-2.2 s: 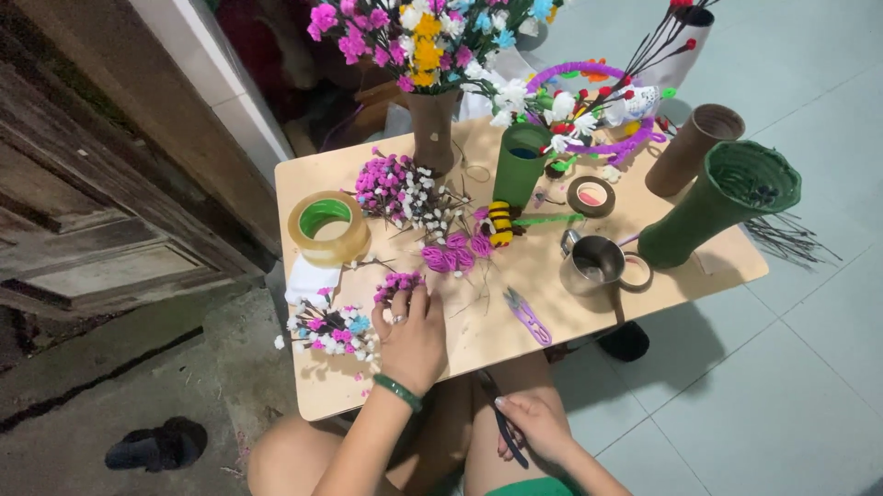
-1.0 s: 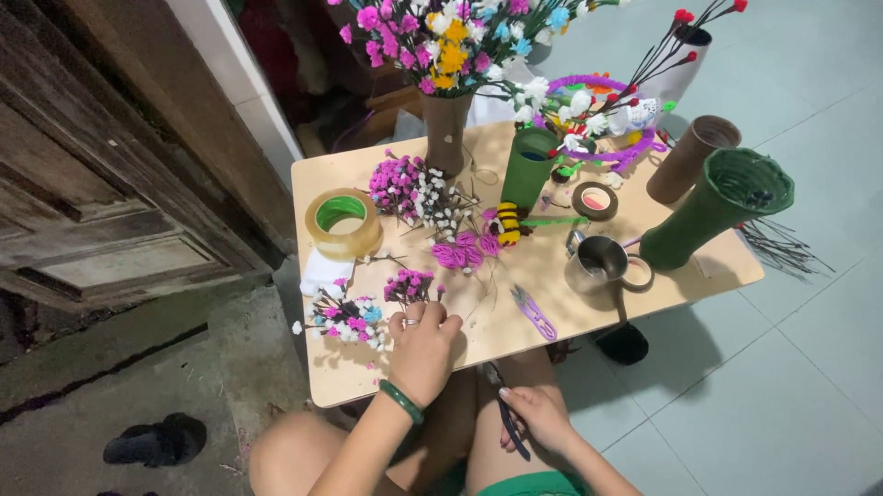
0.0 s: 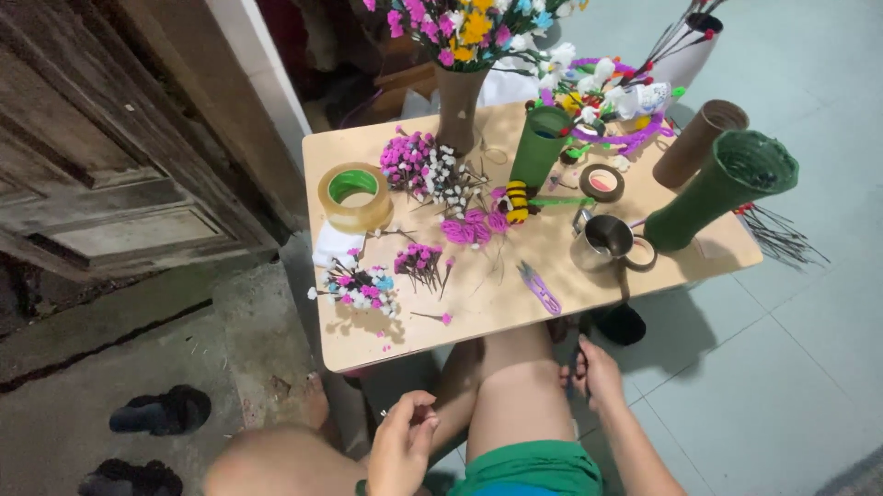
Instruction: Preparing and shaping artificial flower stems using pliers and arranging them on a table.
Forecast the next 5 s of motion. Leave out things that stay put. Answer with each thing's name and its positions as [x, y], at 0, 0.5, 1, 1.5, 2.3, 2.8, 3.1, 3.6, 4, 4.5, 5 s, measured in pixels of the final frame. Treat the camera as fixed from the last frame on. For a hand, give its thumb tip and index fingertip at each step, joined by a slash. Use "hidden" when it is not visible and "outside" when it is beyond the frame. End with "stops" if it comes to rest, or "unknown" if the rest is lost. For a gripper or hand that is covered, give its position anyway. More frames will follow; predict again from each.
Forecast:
black pliers: [581, 361] [585, 391] [581, 391] [577, 401] [566, 431] stops
left hand: [432, 424]/[431, 401] [404, 411]/[413, 396] [410, 395]/[409, 388] [425, 404]/[419, 378] [423, 397]/[424, 391] [424, 400]/[423, 391] [429, 404]/[424, 394] [423, 395]/[423, 390] [453, 416]/[446, 416] [478, 339]/[468, 296] [477, 340]/[440, 292]
right hand: [584, 339]/[581, 360] [580, 403]/[593, 411] [561, 407]/[579, 411] [463, 333]/[459, 311] [466, 359]/[459, 310] [485, 351]/[479, 309] [469, 367]/[465, 315] [460, 358]/[461, 306] [475, 359]/[475, 309] [472, 367]/[476, 309] [476, 361]/[484, 306]

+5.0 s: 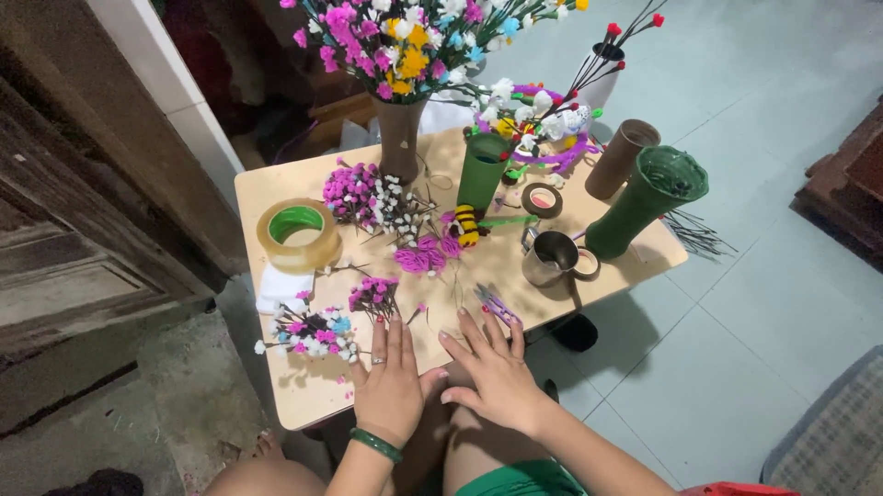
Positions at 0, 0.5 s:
left hand: [444, 372]/[401, 328] [453, 359]/[418, 317]
right hand: [445, 394]/[446, 337] [515, 255]/[517, 255]

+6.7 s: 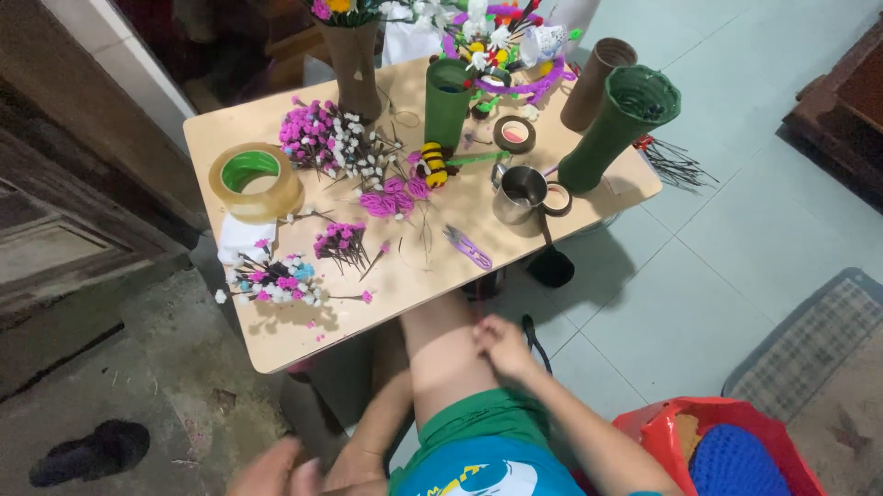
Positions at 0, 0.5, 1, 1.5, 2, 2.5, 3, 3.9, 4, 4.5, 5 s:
red yarn strand: hidden [431, 390] [541, 356] [611, 353] [458, 395] [489, 365] [468, 431] [423, 374] [441, 387] [443, 361] [419, 391]
right hand: [481, 338]/[479, 336] [444, 440]/[443, 430] [670, 301]/[678, 301] [767, 278]/[764, 276] [447, 480]/[460, 475] [564, 313]/[585, 319] [558, 341]/[539, 319] [433, 335]/[427, 336] [438, 329]/[431, 330] [467, 281]/[461, 283] [403, 360]/[383, 303]

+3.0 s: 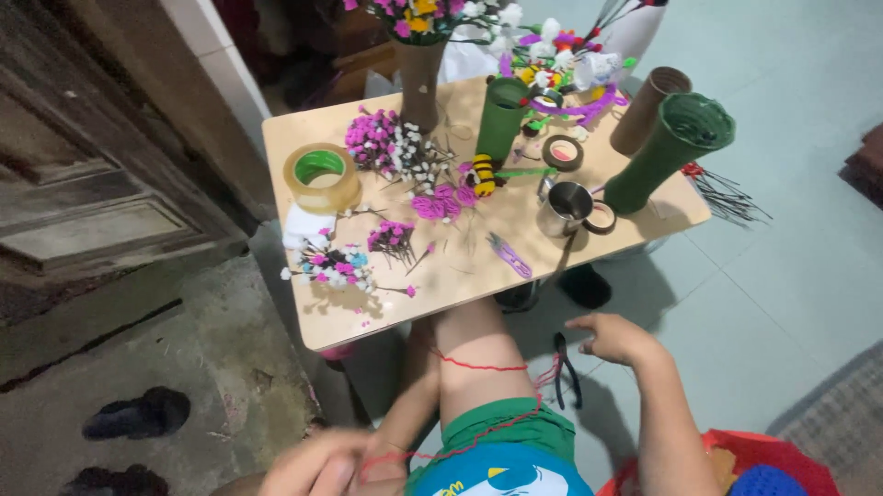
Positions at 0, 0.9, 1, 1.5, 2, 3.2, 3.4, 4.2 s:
red yarn strand: [504, 420] [463, 364] [480, 377] [484, 352] [458, 379] [437, 361] [451, 373] [454, 379]
left hand: [352, 441]/[377, 439] [377, 298]/[400, 290] [434, 333]/[446, 317] [433, 348]/[445, 348] [431, 335]/[438, 336] [423, 320]/[435, 310] [431, 329]/[437, 319] [432, 342]/[445, 333]
right hand: [589, 351]/[571, 329] [474, 328]/[467, 329] [480, 322]/[473, 323] [513, 277]/[506, 280] [444, 348]/[429, 293] [432, 351]/[423, 345] [455, 335]/[442, 332] [456, 327]/[445, 323]

